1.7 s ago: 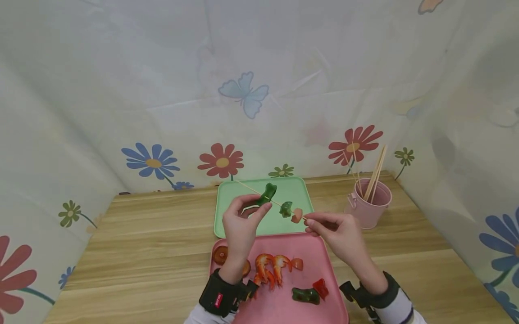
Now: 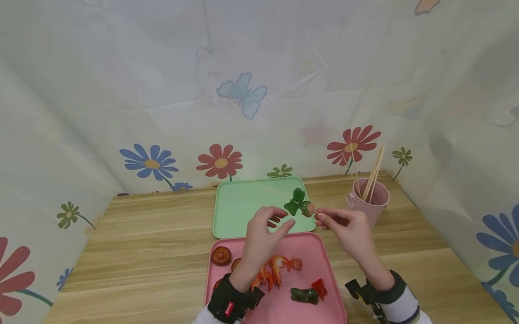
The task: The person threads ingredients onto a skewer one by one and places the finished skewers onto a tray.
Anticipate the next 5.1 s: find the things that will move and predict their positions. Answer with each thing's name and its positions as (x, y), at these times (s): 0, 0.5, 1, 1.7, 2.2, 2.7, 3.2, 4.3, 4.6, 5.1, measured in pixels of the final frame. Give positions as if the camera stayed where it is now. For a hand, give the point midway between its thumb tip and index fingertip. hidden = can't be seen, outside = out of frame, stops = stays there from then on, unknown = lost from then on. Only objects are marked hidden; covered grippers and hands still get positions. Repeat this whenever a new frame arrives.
wooden skewer: (282, 194) (317, 190) (328, 194) (326, 194) (321, 192) (303, 190) (289, 190) (270, 200) stops
pink meat chunk: (311, 209) (342, 204) (353, 207) (352, 208) (347, 206) (327, 203) (314, 203) (300, 210) stops
small green pepper piece: (306, 208) (334, 202) (347, 204) (346, 206) (339, 204) (321, 200) (309, 201) (293, 208) stops
green pepper piece: (295, 201) (325, 194) (337, 197) (336, 199) (329, 196) (311, 193) (300, 194) (283, 203) stops
pink meat chunk: (296, 264) (296, 264) (296, 264) (302, 265) (298, 247) (279, 216) (255, 197) (225, 183) (226, 183) (230, 184)
left hand: (295, 216) (302, 245) (299, 256) (302, 260) (303, 246) (285, 215) (262, 196) (229, 182) (230, 183) (233, 184)
right hand: (321, 212) (347, 206) (361, 209) (359, 211) (353, 208) (335, 205) (324, 204) (310, 211) stops

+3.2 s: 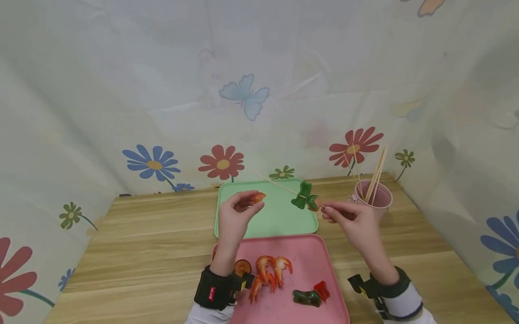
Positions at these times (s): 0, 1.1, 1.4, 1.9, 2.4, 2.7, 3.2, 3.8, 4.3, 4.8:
wooden skewer: (292, 192) (272, 202) (273, 201) (273, 201) (274, 202) (273, 202) (274, 203) (273, 203) (288, 195) (321, 187)
pink meat chunk: (316, 204) (302, 212) (302, 211) (302, 212) (302, 212) (302, 211) (301, 212) (302, 212) (316, 207) (344, 199)
small green pepper piece: (311, 202) (296, 210) (296, 210) (296, 211) (296, 211) (296, 211) (296, 212) (296, 212) (311, 206) (339, 198)
green pepper piece: (302, 195) (285, 204) (285, 205) (285, 205) (285, 204) (285, 205) (285, 205) (286, 206) (301, 200) (329, 191)
pink meat chunk: (258, 198) (228, 184) (229, 184) (233, 185) (243, 188) (253, 192) (269, 199) (277, 202) (294, 198) (322, 187)
left hand: (264, 197) (231, 183) (233, 184) (236, 185) (246, 190) (256, 193) (272, 200) (279, 204) (294, 219) (308, 274)
right hand: (327, 205) (312, 213) (312, 213) (312, 213) (313, 213) (312, 214) (312, 213) (313, 215) (327, 209) (353, 202)

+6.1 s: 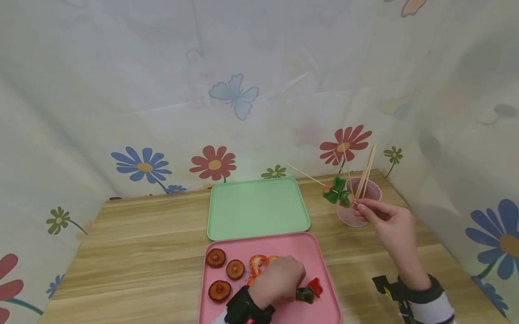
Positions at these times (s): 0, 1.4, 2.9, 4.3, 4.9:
wooden skewer: (324, 185) (294, 172) (262, 190) stops
pink meat chunk: (350, 199) (317, 187) (291, 199) stops
small green pepper piece: (345, 197) (313, 184) (286, 199) (290, 201) (290, 202)
green pepper piece: (335, 190) (305, 177) (275, 193) (279, 194) (279, 195)
pink meat chunk: (328, 187) (297, 174) (268, 192) stops
dark green pepper piece: (302, 294) (267, 207) (214, 178) (217, 177) (219, 178)
left hand: (294, 286) (268, 208) (215, 183) (219, 184) (222, 185)
right hand: (358, 202) (327, 189) (302, 201) stops

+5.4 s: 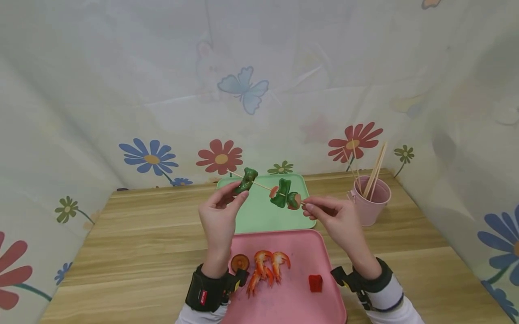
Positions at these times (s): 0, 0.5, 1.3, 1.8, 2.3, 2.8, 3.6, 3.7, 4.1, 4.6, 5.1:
wooden skewer: (268, 189) (268, 189) (271, 190) (275, 192) (297, 188) (309, 191) (320, 193) (320, 193) (318, 193) (320, 191) (309, 181)
pink meat chunk: (298, 200) (296, 201) (294, 205) (299, 206) (319, 201) (334, 207) (345, 209) (344, 209) (344, 209) (343, 205) (332, 197)
small green pepper piece: (293, 201) (291, 201) (290, 202) (295, 203) (315, 198) (331, 203) (341, 205) (341, 205) (340, 206) (340, 202) (329, 194)
green pepper piece: (281, 193) (280, 193) (281, 194) (286, 195) (306, 190) (322, 196) (332, 199) (332, 199) (331, 199) (331, 195) (320, 187)
pink meat chunk: (274, 192) (273, 192) (276, 191) (280, 193) (300, 189) (316, 193) (327, 195) (327, 195) (326, 196) (325, 192) (314, 183)
dark green pepper piece: (247, 180) (258, 185) (267, 188) (272, 190) (292, 186) (308, 192) (318, 194) (318, 194) (318, 195) (318, 191) (306, 182)
red pepper piece: (315, 283) (315, 283) (315, 283) (315, 283) (315, 283) (315, 283) (315, 283) (317, 283) (317, 282) (313, 259) (288, 217)
left hand: (248, 186) (259, 190) (268, 193) (273, 195) (296, 219) (314, 255) (320, 281) (319, 282) (317, 280) (318, 258) (293, 216)
right hand: (308, 204) (306, 205) (304, 207) (309, 208) (329, 201) (343, 207) (356, 210) (356, 209) (355, 210) (355, 206) (342, 198)

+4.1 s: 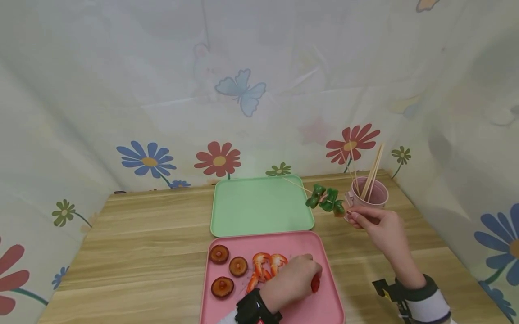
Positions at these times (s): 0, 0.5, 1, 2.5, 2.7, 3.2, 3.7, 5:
wooden skewer: (316, 194) (318, 192) (307, 183) (286, 193) (286, 193) (281, 197) (280, 196) (277, 202)
pink meat chunk: (341, 210) (341, 206) (330, 198) (317, 206) (317, 206) (314, 208) (314, 208) (307, 213)
small green pepper piece: (338, 207) (337, 203) (326, 195) (313, 203) (313, 203) (310, 206) (310, 206) (302, 211)
green pepper piece: (329, 200) (329, 197) (318, 188) (302, 196) (302, 196) (299, 200) (299, 200) (291, 204)
pink meat chunk: (324, 197) (323, 194) (312, 184) (295, 195) (295, 195) (292, 200) (292, 200) (284, 204)
dark green pepper piece: (315, 196) (316, 192) (304, 183) (285, 193) (285, 193) (282, 198) (282, 198) (275, 202)
red pepper piece: (315, 283) (311, 261) (286, 218) (234, 184) (237, 185) (233, 186) (232, 186) (255, 193)
left hand: (316, 282) (316, 259) (291, 217) (233, 180) (236, 181) (234, 180) (234, 180) (256, 192)
right hand: (352, 211) (353, 207) (340, 199) (329, 204) (329, 204) (327, 206) (327, 206) (318, 212)

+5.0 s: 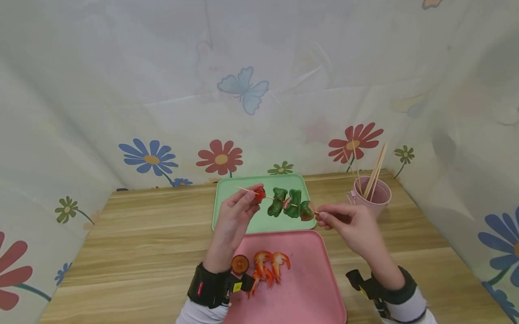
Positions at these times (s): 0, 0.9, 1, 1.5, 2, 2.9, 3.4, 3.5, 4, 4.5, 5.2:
wooden skewer: (280, 202) (277, 206) (278, 207) (280, 210) (290, 199) (293, 196) (291, 199) stops
pink meat chunk: (310, 212) (303, 222) (302, 223) (299, 229) (298, 217) (297, 209) (294, 212) stops
small green pepper piece: (305, 211) (299, 219) (298, 220) (296, 226) (294, 213) (294, 205) stops
green pepper piece: (294, 203) (289, 210) (289, 211) (289, 216) (294, 203) stops
pink meat chunk: (286, 203) (283, 207) (283, 207) (283, 211) (291, 197) stops
dark green pepper piece: (277, 202) (275, 205) (275, 206) (277, 208) (286, 193) (289, 194) (287, 195) stops
red pepper piece: (259, 193) (264, 196) (264, 197) (266, 198) (284, 183) (290, 185) (288, 187) stops
left hand: (259, 192) (262, 194) (262, 194) (264, 196) (241, 194) (197, 202) (198, 202) (197, 202) (198, 202) (209, 201) (239, 200)
right hand: (321, 212) (314, 225) (313, 226) (310, 235) (303, 224) (301, 216) (300, 215) (299, 215) (298, 216) (313, 185) (349, 159)

